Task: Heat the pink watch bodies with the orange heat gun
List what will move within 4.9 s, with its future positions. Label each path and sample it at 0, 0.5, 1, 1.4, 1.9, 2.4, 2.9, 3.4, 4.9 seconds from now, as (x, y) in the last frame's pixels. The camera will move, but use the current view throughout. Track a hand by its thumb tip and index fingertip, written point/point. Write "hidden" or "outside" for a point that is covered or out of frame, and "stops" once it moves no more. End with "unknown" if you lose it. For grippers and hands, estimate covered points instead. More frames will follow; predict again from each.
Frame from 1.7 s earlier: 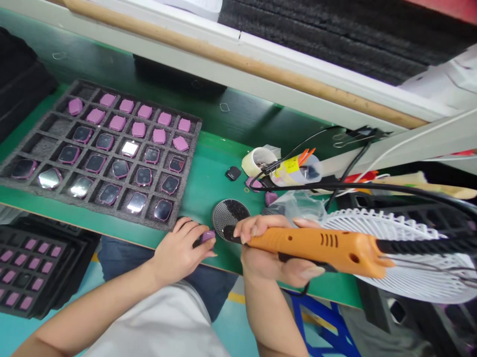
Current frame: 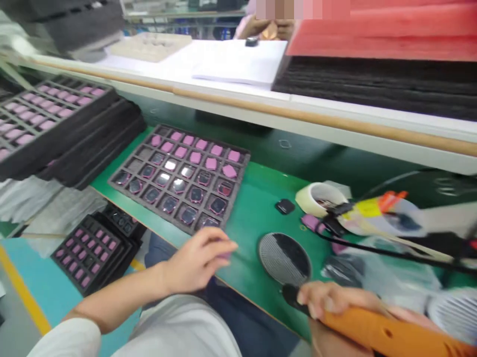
orange corded handheld tool: (376, 332) (390, 322) (404, 311) (417, 301) (367, 268) (358, 266) (359, 267) (365, 282) (355, 282)
pink watch body: (223, 256) hidden hidden hidden (146, 164) stops
pink watch body: (157, 140) (157, 140) (158, 139) (159, 139) (245, 258) (244, 259) (244, 259) (247, 263) (246, 263)
left hand: (221, 251)/(229, 238) (135, 171)/(138, 154) (157, 142)/(151, 139) (173, 135)/(160, 137) (242, 266)/(253, 265) (243, 267)/(254, 266) (243, 267)/(253, 267) (251, 278)/(256, 270) (253, 276)/(256, 268)

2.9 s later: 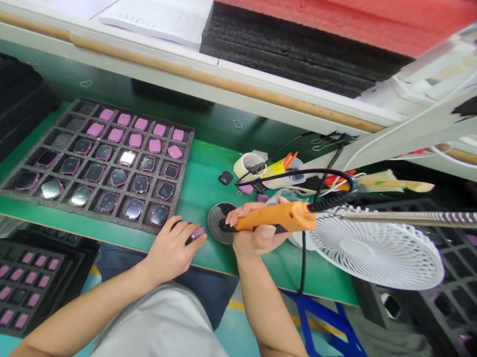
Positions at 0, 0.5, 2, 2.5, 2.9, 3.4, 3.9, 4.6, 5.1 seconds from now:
orange corded handheld tool: (272, 217) (275, 230) (269, 231) (272, 215) (269, 214) (269, 232) (259, 236) (292, 233) (273, 215)
pink watch body: (198, 233) (200, 236) (199, 236) (204, 241) (203, 238) (203, 238) (203, 238) (202, 237) (206, 244)
left hand: (197, 241)/(205, 237) (205, 247)/(208, 239) (206, 245)/(208, 237) (207, 252)/(208, 239) (205, 251)/(210, 243) (208, 252)/(210, 243) (209, 252)/(210, 243) (208, 254)/(209, 242) (204, 252)/(208, 243)
right hand: (266, 225)/(279, 202) (282, 253)/(280, 209) (269, 248)/(271, 207) (271, 224)/(277, 199) (268, 224)/(275, 199) (274, 255)/(271, 210) (258, 260)/(263, 213) (291, 250)/(264, 209) (276, 225)/(275, 199)

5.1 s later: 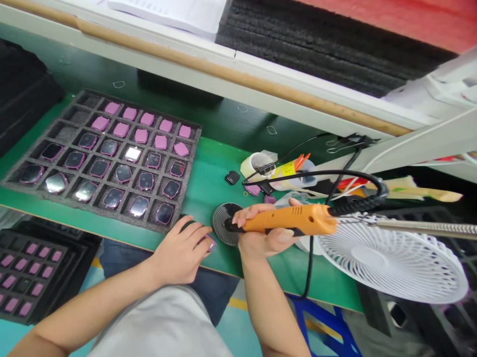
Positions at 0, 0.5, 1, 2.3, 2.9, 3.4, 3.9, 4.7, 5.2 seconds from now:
orange corded handheld tool: (285, 220) (284, 222) (294, 246) hidden (290, 222) (287, 223) (301, 248) (280, 249) (272, 252)
right hand: (290, 231)/(287, 203) (284, 233)/(285, 204) (307, 276)/(287, 216) unknown

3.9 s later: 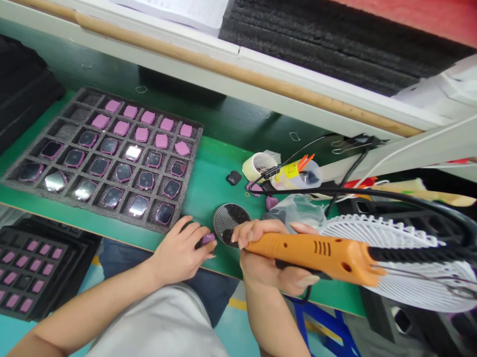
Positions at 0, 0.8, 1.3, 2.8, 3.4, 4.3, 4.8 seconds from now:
orange corded handheld tool: (306, 252) (283, 253) (274, 255) (295, 229) (296, 231) (308, 255) (286, 239)
pink watch body: (208, 239) (207, 238) (206, 239) (206, 240) (206, 239) (209, 243) (67, 118)
left hand: (211, 253)/(215, 243) (211, 253)/(216, 243) (211, 254)/(215, 243) (202, 251)/(214, 244) (202, 251)/(215, 243) (212, 253)/(214, 242) (78, 131)/(86, 117)
right hand: (319, 283)/(296, 226) (289, 284)/(276, 229) (272, 289)/(257, 230) (302, 248)/(283, 213) (301, 251)/(283, 214) (325, 290)/(296, 232) (313, 268)/(290, 222)

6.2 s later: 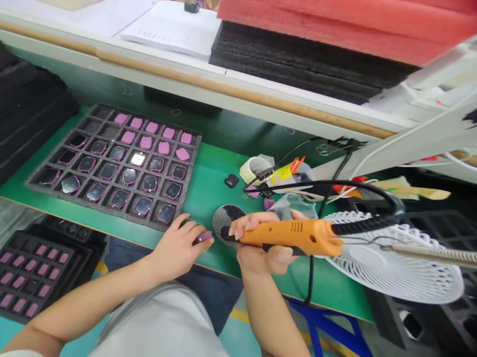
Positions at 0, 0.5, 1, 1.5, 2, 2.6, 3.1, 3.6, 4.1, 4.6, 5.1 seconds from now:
orange corded handheld tool: (287, 234) (270, 230) (260, 233) (251, 236) (290, 221) (282, 216) (285, 220) (274, 233) (263, 232) (252, 236) (284, 214)
pink watch body: (203, 236) (205, 237) (206, 237) (205, 238) (210, 236) (208, 238) (206, 239) (208, 237) (208, 238) (206, 239) (211, 243)
right hand: (287, 249)/(292, 214) (273, 248)/(274, 211) (257, 254)/(263, 214) (242, 257)/(252, 213) (293, 232)/(293, 206) (284, 224)/(283, 203) (293, 233)/(287, 204) (276, 258)/(273, 213) (265, 256)/(263, 212) (247, 260)/(248, 213) (293, 226)/(282, 201)

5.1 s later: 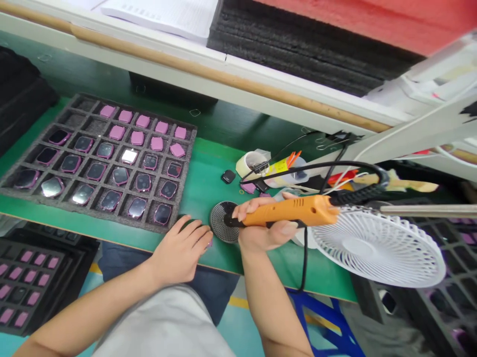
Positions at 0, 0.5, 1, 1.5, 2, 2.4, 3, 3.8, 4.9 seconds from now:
orange corded handheld tool: (286, 212) (277, 210) (290, 236) (273, 238) (264, 243) (265, 236) (272, 211) (296, 227) (262, 239)
right hand: (297, 225)/(283, 198) (279, 219)/(273, 198) (303, 263)/(281, 214) (283, 264)/(267, 218) (265, 273)/(253, 222) (269, 262)/(256, 218) (278, 225)/(263, 200) (300, 248)/(281, 209) (259, 262)/(251, 218)

